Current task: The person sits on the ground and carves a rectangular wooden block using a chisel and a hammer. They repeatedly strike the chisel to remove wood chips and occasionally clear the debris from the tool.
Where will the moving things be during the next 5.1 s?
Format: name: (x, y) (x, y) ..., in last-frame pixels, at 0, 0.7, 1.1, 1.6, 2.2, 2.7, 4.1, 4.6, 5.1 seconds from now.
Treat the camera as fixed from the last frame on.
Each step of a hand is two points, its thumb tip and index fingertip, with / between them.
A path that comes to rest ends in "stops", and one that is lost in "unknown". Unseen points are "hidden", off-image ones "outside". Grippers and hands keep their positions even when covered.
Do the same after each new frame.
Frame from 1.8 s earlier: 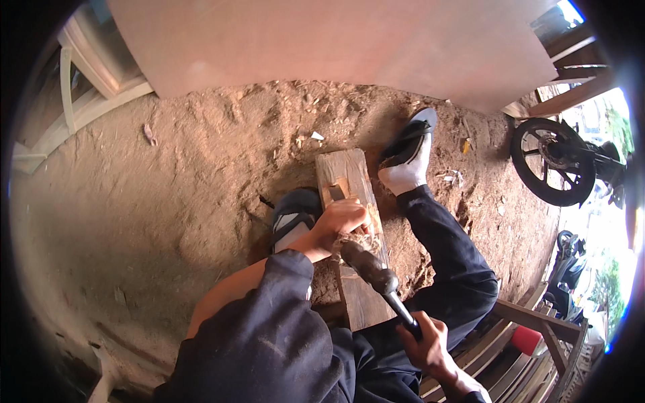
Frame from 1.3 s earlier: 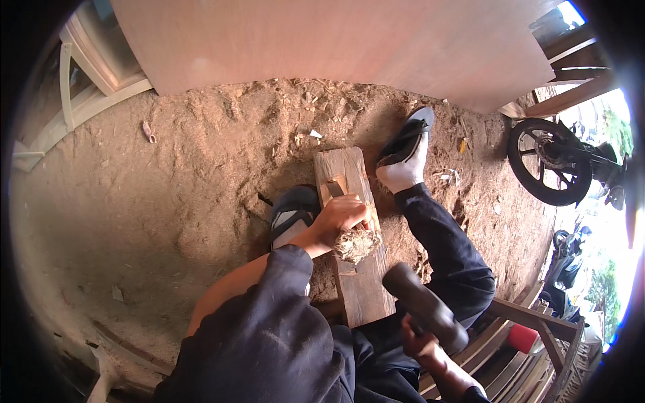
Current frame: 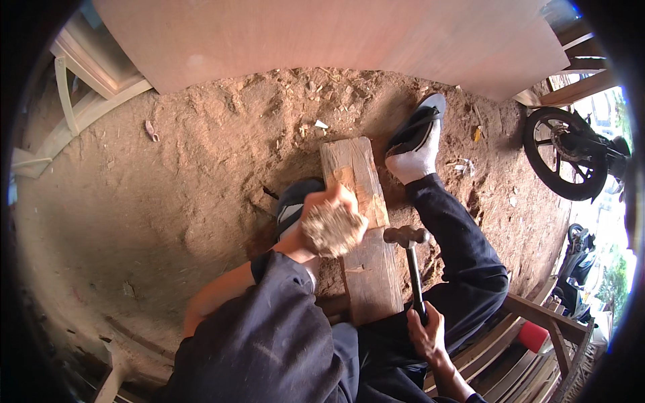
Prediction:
ball-peen hammer with black handle: (414, 272) (406, 268) (413, 273) (398, 271) (400, 271) (407, 271) (416, 274) (416, 274) (409, 292)
chisel with frayed wooden handle: (331, 227) (90, 306) outside hidden outside (419, 378) (390, 234) (400, 235) (423, 259)
left hand: (360, 217)/(350, 208) (84, 268)/(102, 276) unknown
right hand: (409, 313)/(413, 319) (398, 310)/(401, 303) (399, 298)/(400, 288) (386, 293)/(386, 280) (392, 281)/(385, 282) (405, 277)/(395, 281) (413, 275)/(406, 279) (411, 278)/(404, 282) (410, 284)/(402, 283)

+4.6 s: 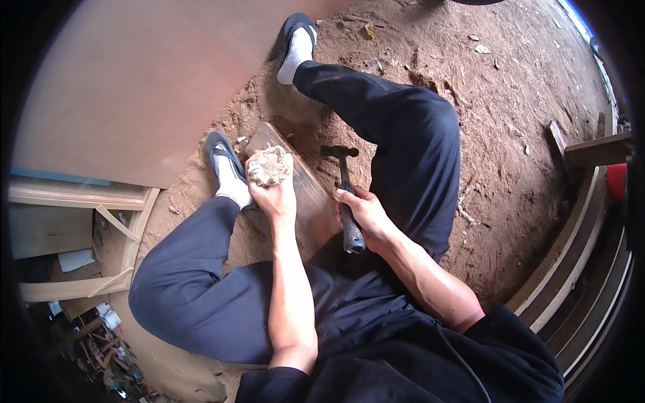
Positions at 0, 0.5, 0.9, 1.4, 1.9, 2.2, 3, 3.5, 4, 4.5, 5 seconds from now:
ball-peen hammer with black handle: (346, 185) (352, 206) (365, 220) (377, 216) (372, 205) (374, 205) (360, 172) (424, 182) (416, 174) (392, 180) (377, 175)
chisel with frayed wooden handle: (268, 166) (306, 169) (316, 166) (319, 149) (310, 144) (313, 148) (312, 148) (310, 146) (315, 145) stops
left hand: (288, 157)/(269, 153) (324, 156)/(305, 151) (332, 145)/(317, 143) (326, 135)/(315, 134) (323, 132)/(306, 131) (325, 134)/(309, 136) (327, 134)/(308, 135) (322, 133)/(306, 134) (325, 134)/(310, 133) (329, 138)/(309, 135) (331, 137)/(314, 136)
right hand: (338, 191)/(339, 199) (344, 198)/(343, 201) (354, 198)/(349, 201) (364, 194)/(361, 200) (364, 191)/(363, 200) (365, 190)/(365, 200) (355, 222)/(374, 181) (399, 233)/(404, 208) (392, 226)/(395, 209) (388, 228)/(391, 220) (386, 231)/(389, 227)

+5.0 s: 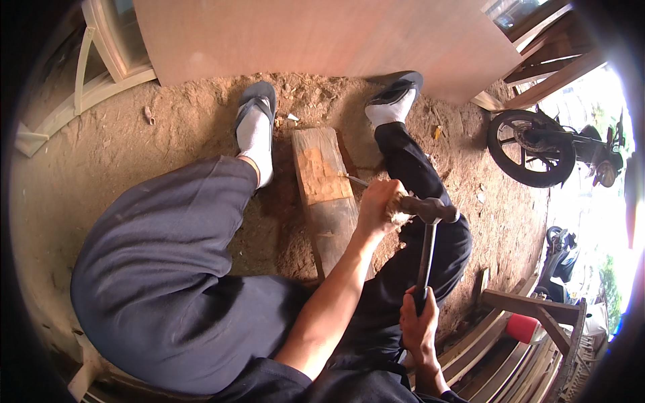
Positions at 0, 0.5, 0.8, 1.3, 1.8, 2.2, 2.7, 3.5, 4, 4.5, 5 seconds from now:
ball-peen hammer with black handle: (426, 257) (430, 259) (453, 270) (425, 258) (441, 262) (431, 265) (432, 270) (447, 267) (429, 263) (477, 273) (468, 271)
chisel with frayed wooden handle: (390, 204) (391, 206) (395, 202) (389, 208) (388, 203) (388, 204) (384, 201) (379, 192) (374, 196) (378, 190) (380, 196)
left hand: (408, 206)/(401, 196) (407, 207)/(402, 192) (410, 204)/(403, 193) (407, 208)/(399, 198) (401, 205)/(395, 192) (403, 207)/(396, 193) (401, 207)/(394, 189) (388, 185)/(387, 182) (388, 189)/(387, 186) (388, 181)/(387, 179) (390, 187)/(387, 185)
right hand: (411, 299)/(413, 296) (411, 298)/(411, 297) (413, 298)/(413, 297) (409, 297)/(407, 298) (417, 297)/(415, 298) (414, 296)/(411, 299) (420, 304)/(411, 302) (429, 296)/(418, 295) (414, 298)/(404, 300) (443, 298)/(434, 290) (429, 297)/(421, 295)

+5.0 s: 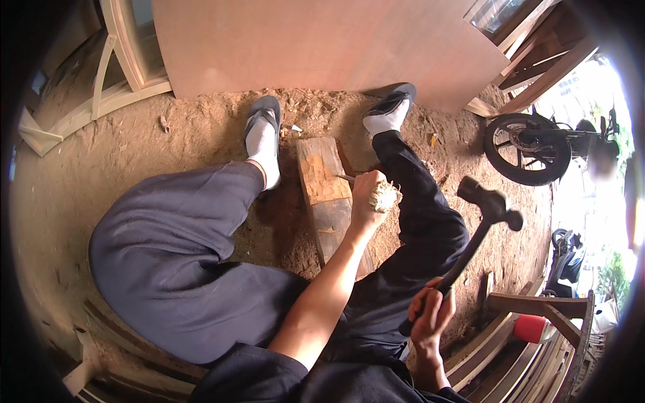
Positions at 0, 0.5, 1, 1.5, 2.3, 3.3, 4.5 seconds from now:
ball-peen hammer with black handle: (464, 258) (429, 258) (405, 248) (423, 246) (426, 251) (425, 238) (416, 240)
chisel with frayed wooden handle: (378, 194) (377, 191) (374, 195) (372, 193) (369, 195) stops
right hand: (428, 285)/(420, 284) (401, 282)/(402, 282) (395, 284)/(393, 287) (409, 279)/(407, 282) (414, 284)/(407, 287) (412, 278)/(415, 276) (407, 280)/(409, 282)

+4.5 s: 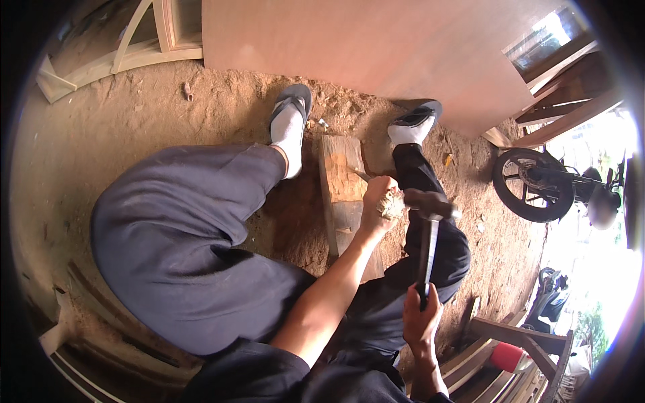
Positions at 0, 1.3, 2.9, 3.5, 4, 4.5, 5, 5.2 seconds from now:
ball-peen hammer with black handle: (427, 255) (440, 260) (401, 259) (397, 255) (396, 259) (399, 254) (477, 276) (440, 266)
chisel with frayed wooden handle: (386, 200) (386, 198) (398, 222) (377, 212) (398, 220) (394, 211) (394, 208) (395, 202)
left hand: (400, 194)/(395, 192) (400, 193)/(394, 187) (404, 229)/(407, 216) (389, 214)/(384, 202) (406, 221)/(407, 211) (402, 213)/(404, 200) (394, 210)/(401, 197) (395, 208)/(402, 193)
right hand: (413, 292)/(413, 294) (423, 286)/(416, 292) (387, 284)/(387, 280) (389, 281)/(388, 278) (385, 278)/(384, 276) (387, 276)/(385, 276) (443, 299)/(437, 294) (427, 298)/(424, 296)

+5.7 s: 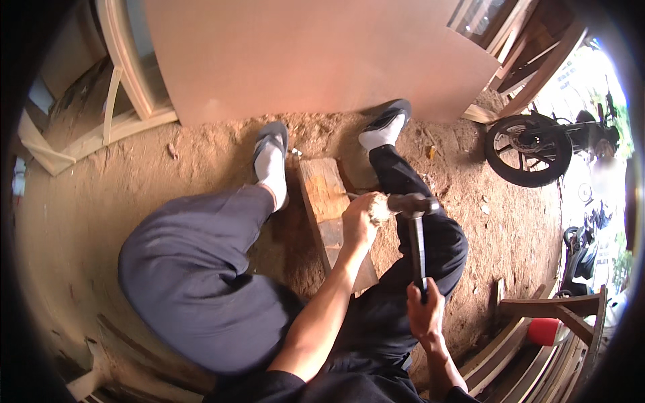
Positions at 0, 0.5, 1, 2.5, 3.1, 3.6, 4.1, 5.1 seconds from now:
ball-peen hammer with black handle: (418, 252) (413, 254) (474, 259) (458, 254) (418, 249) (425, 253) (438, 256) (417, 249)
right hand: (413, 284)/(414, 289) (408, 286)/(408, 293) (455, 294)/(445, 298) (431, 284)/(423, 288) (407, 284)/(407, 289) (415, 284)/(412, 290) (420, 290)/(416, 295) (407, 285)/(406, 291)

